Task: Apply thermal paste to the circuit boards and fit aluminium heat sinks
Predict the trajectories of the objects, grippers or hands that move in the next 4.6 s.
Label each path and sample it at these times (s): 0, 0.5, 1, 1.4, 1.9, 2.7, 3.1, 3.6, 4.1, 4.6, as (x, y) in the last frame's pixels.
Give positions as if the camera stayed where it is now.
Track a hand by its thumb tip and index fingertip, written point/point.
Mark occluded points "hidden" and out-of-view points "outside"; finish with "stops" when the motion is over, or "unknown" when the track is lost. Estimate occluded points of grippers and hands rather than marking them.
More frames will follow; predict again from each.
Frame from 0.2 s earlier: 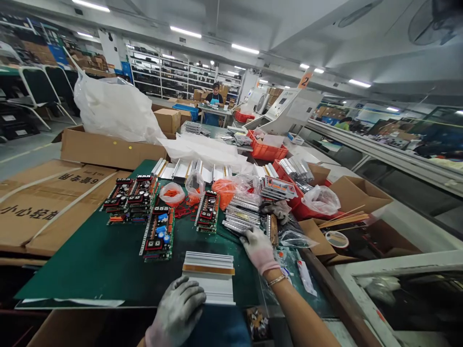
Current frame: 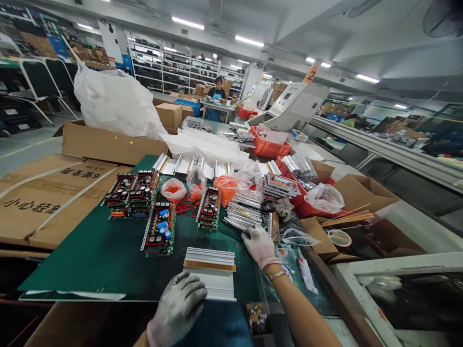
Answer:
thin black strip: (236, 228) (230, 245) (221, 268) (216, 267) (208, 281) (253, 295) (239, 290) (254, 293) (223, 289) (224, 289)
right hand: (246, 234)/(247, 237) (241, 257)/(236, 259) (255, 283)/(237, 279) (236, 276)/(224, 276) (230, 287)/(220, 284) (277, 300)/(264, 299) (265, 293)/(252, 294) (282, 302)/(267, 298) (250, 290)/(234, 286) (240, 284)/(235, 284)

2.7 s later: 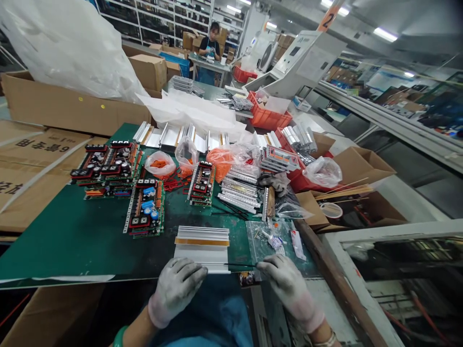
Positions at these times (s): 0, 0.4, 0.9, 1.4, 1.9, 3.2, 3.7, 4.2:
thin black strip: (245, 266) (231, 264) (246, 264) (215, 264) (217, 263) outside hidden hidden
left hand: (201, 272)/(207, 273) (200, 272)/(206, 273) (201, 271)/(206, 272) (192, 275)/(198, 267) (201, 275)/(208, 271) (195, 261)/(198, 261) (195, 264)/(197, 262) (191, 264)/(196, 262)
right hand: (268, 269)/(255, 269) (257, 265)/(245, 266) (272, 271)/(258, 268) (242, 263)/(227, 261) (232, 258)/(227, 258) outside unknown

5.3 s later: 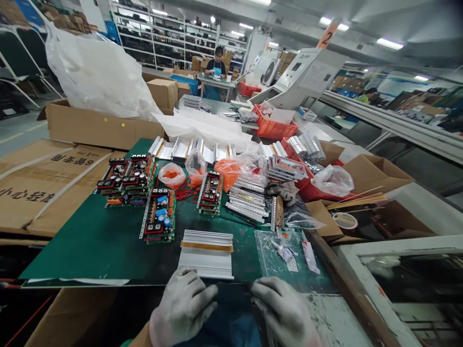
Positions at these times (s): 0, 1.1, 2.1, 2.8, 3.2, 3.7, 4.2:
aluminium heat sink with amber tape: (207, 254) (208, 251) (207, 253) (207, 264) stops
circuit board with blue capacitors: (158, 213) (158, 213) (158, 213) (158, 213) (158, 213) (182, 231) (209, 261)
thin black strip: (235, 281) (254, 272) (220, 271) hidden hidden hidden hidden
left hand: (214, 298)/(218, 291) (210, 274)/(215, 273) (211, 276)/(216, 274) (210, 253)/(215, 236) (148, 241)/(159, 223) (151, 251)/(171, 252) (182, 260)/(191, 262)
right hand: (261, 294)/(253, 292) (279, 278)/(270, 278) (233, 271)/(229, 266) (249, 211)/(249, 210) (251, 212)/(251, 209) (248, 217)/(249, 217) (258, 213)/(254, 212)

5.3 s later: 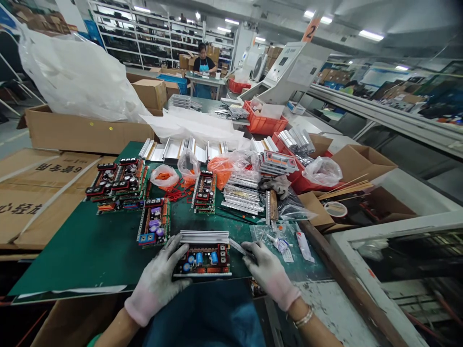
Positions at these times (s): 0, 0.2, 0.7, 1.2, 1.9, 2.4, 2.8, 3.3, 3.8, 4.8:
narrow aluminium bar: (240, 249) (239, 249) (242, 255) (243, 256) (227, 243) hidden hidden hidden hidden hidden
thin black strip: hidden hidden hidden hidden hidden (248, 220) (236, 244) (233, 248) (234, 244) hidden
right hand: (248, 257)/(241, 248) (245, 257)/(239, 251) (249, 258)/(239, 254) (262, 248)/(258, 235) (245, 247)/(235, 236) (259, 233)/(254, 232) (241, 250)/(234, 246) (239, 251)/(232, 248) (242, 250)/(235, 248) (236, 247)/(231, 244)

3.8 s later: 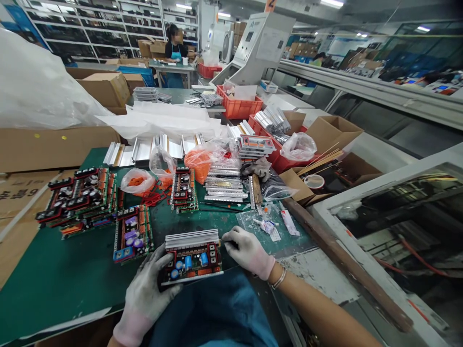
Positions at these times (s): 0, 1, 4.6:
aluminium heat sink with amber tape: (192, 241) (192, 240) (177, 263)
circuit board with blue capacitors: (191, 261) (191, 261) (178, 287)
left hand: (174, 277)/(170, 256) (174, 277)/(169, 256) outside/(35, 325)
right hand: (229, 243)/(222, 244) (223, 242)/(218, 240) (213, 279)/(198, 254)

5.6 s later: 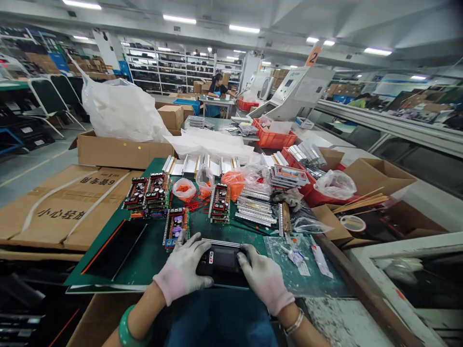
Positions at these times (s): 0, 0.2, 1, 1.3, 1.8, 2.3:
aluminium heat sink with amber tape: (220, 244) (221, 243) (225, 250) stops
black cover with label: (220, 261) (221, 262) (224, 262) (218, 272) (222, 273) (216, 276)
left hand: (207, 281)/(212, 247) (208, 280)/(212, 247) (208, 283)/(213, 249) (208, 292)/(202, 252) (204, 295)/(208, 258) (204, 298)/(198, 252)
right hand: (243, 253)/(242, 249) (234, 270)/(238, 249) (241, 290)/(235, 265) (235, 297)/(232, 266) (247, 305)/(239, 285) (227, 291)/(217, 264)

